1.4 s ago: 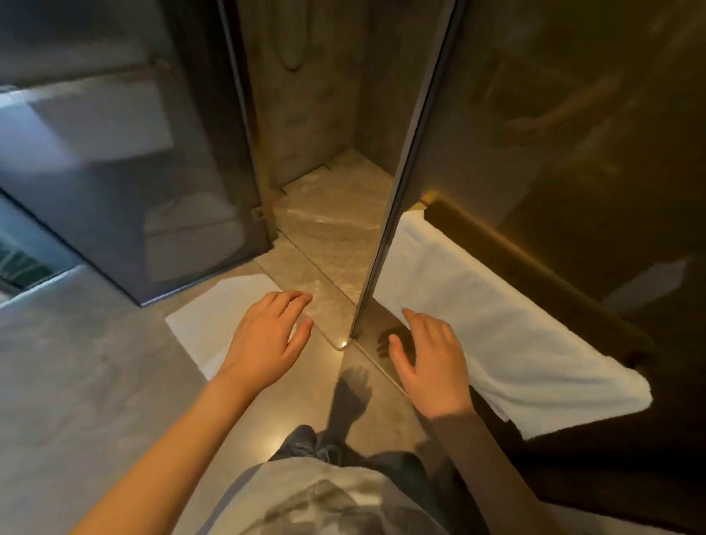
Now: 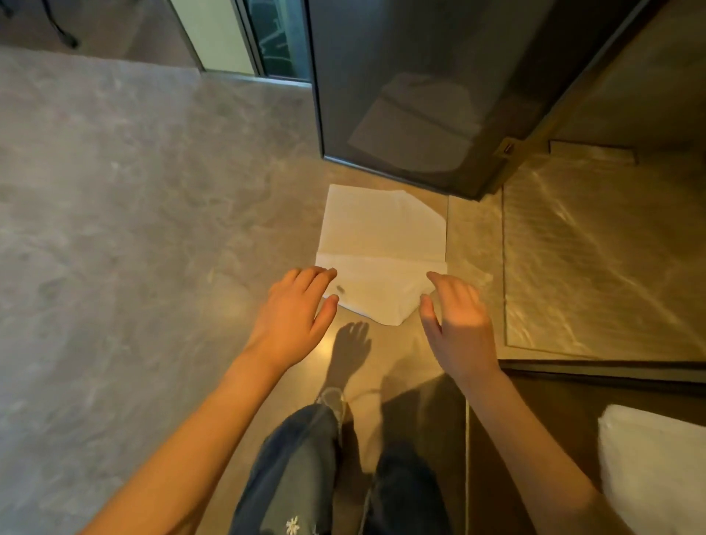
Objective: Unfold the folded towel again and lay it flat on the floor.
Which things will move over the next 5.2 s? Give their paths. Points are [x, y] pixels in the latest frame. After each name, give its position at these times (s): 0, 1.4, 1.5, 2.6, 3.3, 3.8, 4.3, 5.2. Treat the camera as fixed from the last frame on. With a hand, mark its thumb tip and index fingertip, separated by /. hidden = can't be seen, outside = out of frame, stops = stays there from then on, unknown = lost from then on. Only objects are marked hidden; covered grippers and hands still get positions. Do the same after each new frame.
white bath mat towel: [382, 252] [377, 282] [376, 282] [375, 277] [375, 283] [372, 296] [375, 294] [374, 300]
left hand: [333, 296]/[331, 275] [353, 309]/[354, 305] [352, 309]/[350, 308] [344, 301]/[349, 302] [343, 306]/[350, 301] [339, 327]/[346, 323] [339, 338]/[348, 333] [338, 362]/[347, 358]
right hand: [429, 297]/[431, 279] [403, 315]/[402, 313] [406, 315]/[404, 312] [414, 309]/[406, 310] [414, 310]/[407, 308] [412, 328]/[405, 327] [405, 341]/[398, 340] [403, 379]/[402, 377]

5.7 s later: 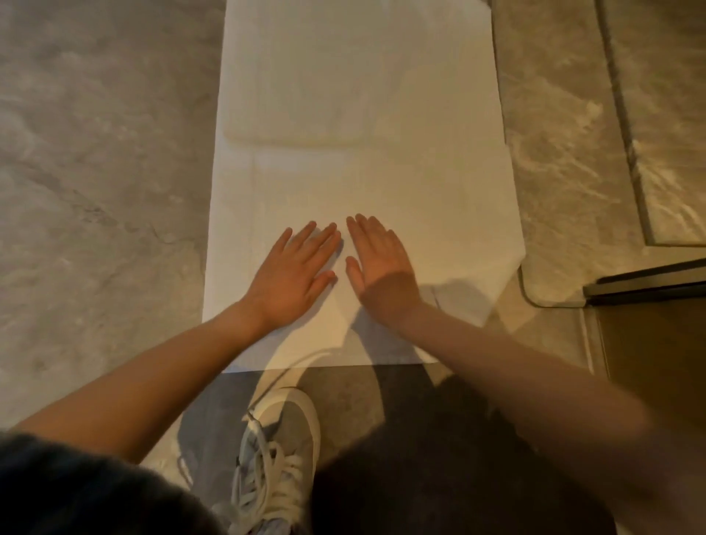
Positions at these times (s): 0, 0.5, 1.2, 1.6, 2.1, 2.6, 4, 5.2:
left hand: [333, 271]/[335, 234] [325, 284]/[331, 249] [318, 285]/[324, 250] [325, 277]/[331, 241] [314, 268]/[318, 233] [307, 194]/[305, 177] unknown
right hand: [352, 257]/[354, 222] [423, 278]/[432, 247] [480, 313]/[504, 294] [443, 272]/[465, 247] [405, 254]/[413, 223] [407, 215]/[410, 193] unknown

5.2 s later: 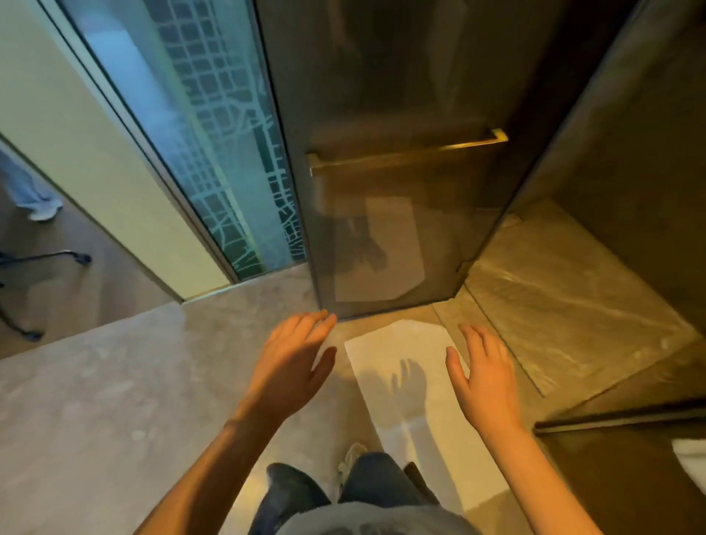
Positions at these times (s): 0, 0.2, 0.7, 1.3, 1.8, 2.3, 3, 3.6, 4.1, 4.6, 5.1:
white bath mat towel: [421, 406] [421, 406] [421, 406] [421, 406] [421, 406] [421, 406] [425, 386] [426, 388] [423, 381] stops
left hand: [333, 348]/[331, 323] [351, 286]/[353, 270] [381, 253]/[395, 243] [426, 314]/[435, 310] [416, 354]/[426, 350] [413, 352]/[423, 350] [413, 330]/[423, 329] [416, 335]/[420, 331] [417, 332]/[422, 329] [417, 344]/[427, 340] [415, 332]/[424, 324]
right hand: [451, 350]/[462, 330] [461, 321]/[474, 308] [449, 310]/[472, 310] [442, 344]/[455, 345] [427, 363]/[435, 361] [420, 359]/[428, 351] stops

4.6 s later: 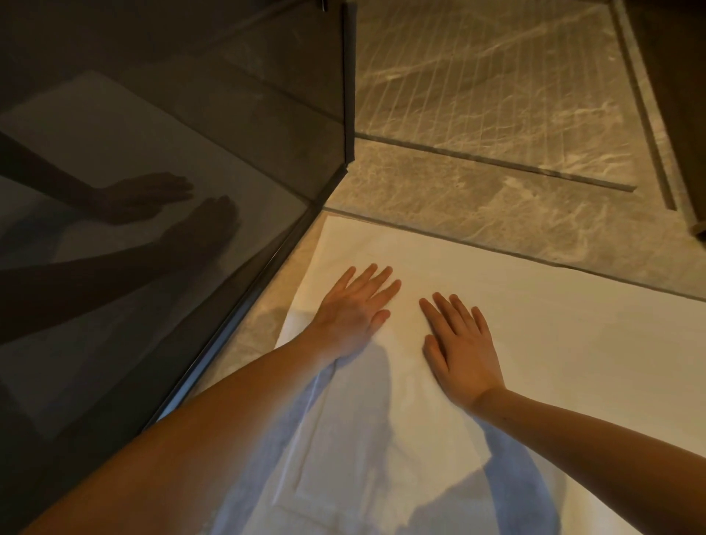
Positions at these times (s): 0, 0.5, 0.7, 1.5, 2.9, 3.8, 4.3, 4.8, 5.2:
left hand: [386, 310]/[397, 279] [357, 287]/[355, 253] [369, 274]/[369, 239] [350, 255]/[347, 224] [348, 318]/[344, 283] [304, 394]/[300, 347] [329, 472]/[330, 413] [331, 494]/[333, 431] [335, 510]/[338, 446]
right hand: [430, 333]/[425, 300] [425, 331]/[420, 298] [410, 297]/[411, 267] [490, 285]/[502, 258] [503, 346]/[521, 316] [474, 414]/[501, 381] [359, 457]/[381, 408] [406, 485]/[437, 440] [465, 521]/[491, 470]

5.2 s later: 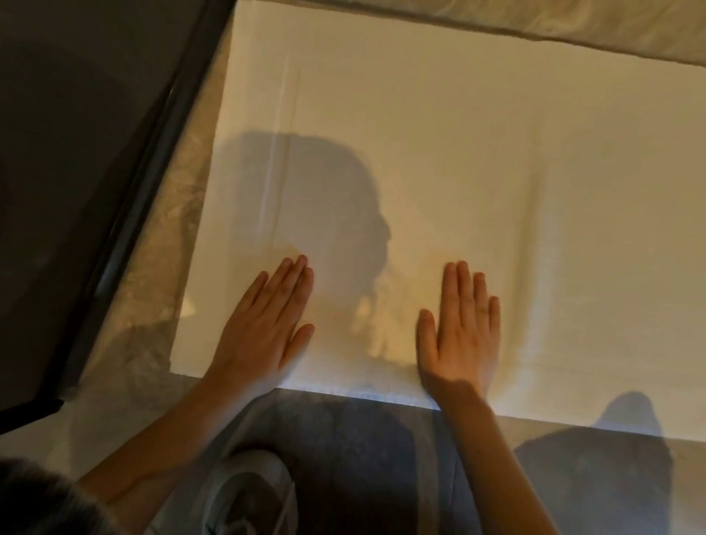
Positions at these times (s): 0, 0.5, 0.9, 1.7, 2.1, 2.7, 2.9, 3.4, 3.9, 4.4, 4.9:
left hand: [312, 319]/[307, 269] [461, 243]/[469, 194] [474, 209]/[483, 169] [477, 158]/[486, 120] [476, 124]/[486, 78] [466, 119]/[470, 74] [465, 120]/[469, 75] [477, 125]/[480, 80] [503, 259]/[525, 223] [506, 260]/[529, 220] [557, 291]/[587, 255]
right hand: [430, 310]/[455, 268] [474, 250]/[504, 213] [483, 234]/[500, 199] [518, 177]/[537, 140] [527, 129]/[547, 92] [581, 107]/[610, 75] [481, 133]/[500, 99] [616, 205]/[650, 177] [584, 316]/[618, 292] [516, 297]/[553, 270] [582, 303]/[621, 283]

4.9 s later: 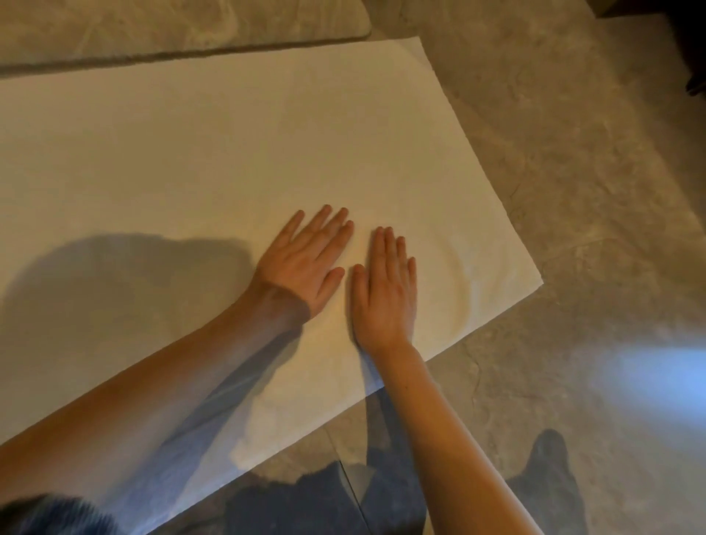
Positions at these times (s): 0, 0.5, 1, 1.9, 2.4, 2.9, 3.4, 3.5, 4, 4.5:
left hand: [339, 265]/[346, 222] [351, 255]/[355, 216] [358, 229]/[363, 193] [337, 193]/[337, 151] [334, 193]/[329, 155] [332, 196]/[330, 155] [293, 151]/[285, 107] [293, 153]/[285, 112] [293, 151]/[284, 110] [293, 153]/[285, 118]
right hand: [363, 263]/[383, 230] [427, 260]/[450, 233] [473, 259]/[497, 239] [381, 196]/[398, 164] [430, 200]/[451, 176] [394, 166]/[403, 138] [306, 134]/[311, 101] [326, 129]/[330, 97] [301, 72]/[300, 40] [387, 75]/[402, 54]

